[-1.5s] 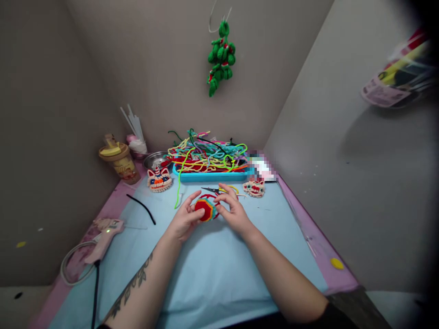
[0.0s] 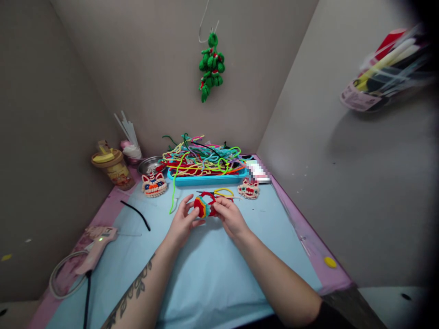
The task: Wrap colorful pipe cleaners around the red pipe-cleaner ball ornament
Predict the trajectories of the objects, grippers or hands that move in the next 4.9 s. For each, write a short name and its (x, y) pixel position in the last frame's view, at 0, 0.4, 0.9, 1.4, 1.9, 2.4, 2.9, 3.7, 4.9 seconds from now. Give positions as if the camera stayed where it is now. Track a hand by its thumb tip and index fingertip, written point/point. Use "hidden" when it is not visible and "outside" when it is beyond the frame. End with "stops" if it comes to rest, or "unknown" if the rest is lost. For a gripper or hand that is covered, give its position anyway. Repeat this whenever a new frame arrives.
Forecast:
left hand: (199, 208)/(194, 195) (205, 213)/(198, 196) (204, 211)/(202, 201) (203, 211)/(202, 201) (202, 212)/(204, 202) (202, 215)/(204, 202) (203, 213)/(205, 204) (195, 206)/(196, 198) (199, 212)/(193, 196)
right hand: (213, 203)/(215, 208) (207, 210)/(210, 213) (206, 209)/(207, 210) (206, 212)/(209, 214) (207, 211)/(207, 210) (206, 212)/(204, 206) (205, 213)/(206, 213) (214, 210)/(209, 202) (215, 208)/(210, 197)

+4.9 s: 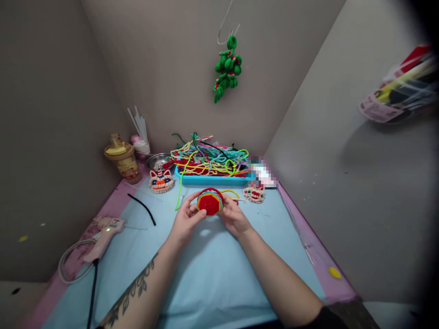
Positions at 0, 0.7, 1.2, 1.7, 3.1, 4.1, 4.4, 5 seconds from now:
red pipe-cleaner ornament with yellow and blue stripes: (211, 202) (213, 206) (209, 209) (207, 209) stops
lime green pipe cleaner: (182, 175) (182, 175) (182, 175) (182, 175) (176, 162) (222, 198) (233, 203) (246, 221)
left hand: (206, 210)/(200, 194) (211, 215)/(205, 198) (203, 206)/(199, 196) (200, 204)/(195, 193) (175, 195)/(175, 191) (196, 202)/(197, 205) (203, 207)/(205, 205) (202, 220)/(204, 200)
right hand: (223, 207)/(217, 196) (229, 201)/(226, 202) (227, 200)/(224, 195) (223, 200)/(221, 197) (188, 152)/(185, 153) (244, 196)/(238, 184) (212, 208)/(206, 207) (217, 210)/(214, 212)

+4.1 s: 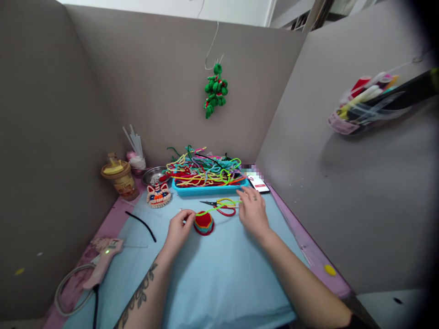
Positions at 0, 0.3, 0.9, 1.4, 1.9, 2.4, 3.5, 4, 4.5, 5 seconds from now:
red pipe-cleaner ornament with yellow and blue stripes: (204, 223) (204, 223) (206, 222) (206, 216) (206, 219) (210, 214) (205, 211) stops
lime green pipe cleaner: (221, 208) (231, 212) (245, 228) (243, 229) (244, 228) (247, 227) (243, 231) stops
left hand: (196, 214)/(197, 217) (203, 219)/(205, 216) (203, 231)/(203, 210) (205, 219)/(196, 205) (202, 217)/(195, 207) (204, 219)/(196, 205) (209, 220)/(191, 209) (210, 221)/(192, 208) (212, 222)/(194, 206) (210, 220)/(197, 207)
right hand: (241, 204)/(234, 193) (212, 219)/(205, 218) (216, 220)/(214, 221) (216, 219)/(214, 218) (215, 222)/(213, 224) (220, 215)/(217, 217) (216, 219)/(213, 220) stops

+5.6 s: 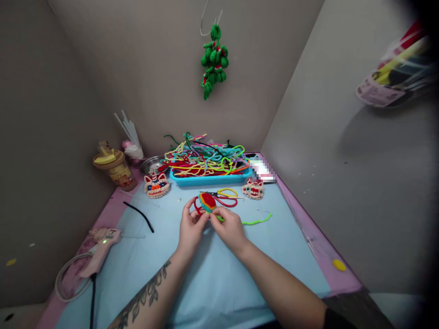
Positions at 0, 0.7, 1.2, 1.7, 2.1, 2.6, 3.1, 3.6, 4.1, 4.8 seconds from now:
lime green pipe cleaner: (242, 224) (244, 225) (244, 225) (243, 224) (244, 225) (243, 217) (241, 213) (245, 217) (241, 205) (249, 182)
left hand: (209, 213)/(196, 200) (208, 212)/(199, 200) (206, 211)/(195, 199) (206, 211)/(197, 201) (209, 212)/(203, 204) (211, 213)/(208, 203) (209, 213)/(205, 202) (210, 215)/(204, 202) (209, 214)/(203, 203) (195, 208)/(189, 199)

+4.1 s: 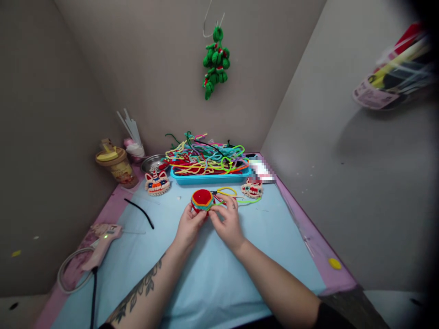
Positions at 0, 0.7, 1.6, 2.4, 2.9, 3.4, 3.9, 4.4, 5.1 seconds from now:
lime green pipe cleaner: (239, 203) (247, 180) (243, 182) (271, 205) (247, 253) (253, 254) (256, 252) (270, 252) (275, 221)
left hand: (208, 211)/(202, 200) (194, 205)/(188, 197) (202, 208)/(194, 193) (202, 208)/(193, 194) (199, 209)/(194, 193) (202, 209)/(198, 195) (205, 210)/(202, 198) stops
right hand: (212, 211)/(209, 211) (216, 211)/(213, 212) (211, 211)/(211, 213) (216, 209)/(216, 210) (214, 216)/(213, 214) (213, 213)/(211, 212) (212, 213)/(212, 213) (211, 214)/(214, 214) (213, 213)/(217, 215)

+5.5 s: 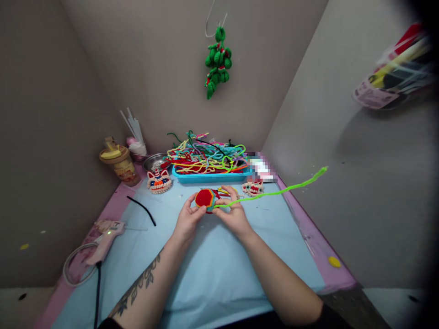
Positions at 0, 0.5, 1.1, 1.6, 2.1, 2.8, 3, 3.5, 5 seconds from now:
lime green pipe cleaner: (264, 195) (251, 187) (250, 189) (248, 191) (229, 167) (223, 170) (215, 173) (215, 171) (220, 175)
left hand: (207, 207)/(199, 195) (208, 206)/(198, 196) (205, 205)/(196, 199) (202, 203)/(195, 198) (207, 206)/(203, 203) (207, 205)/(199, 200) stops

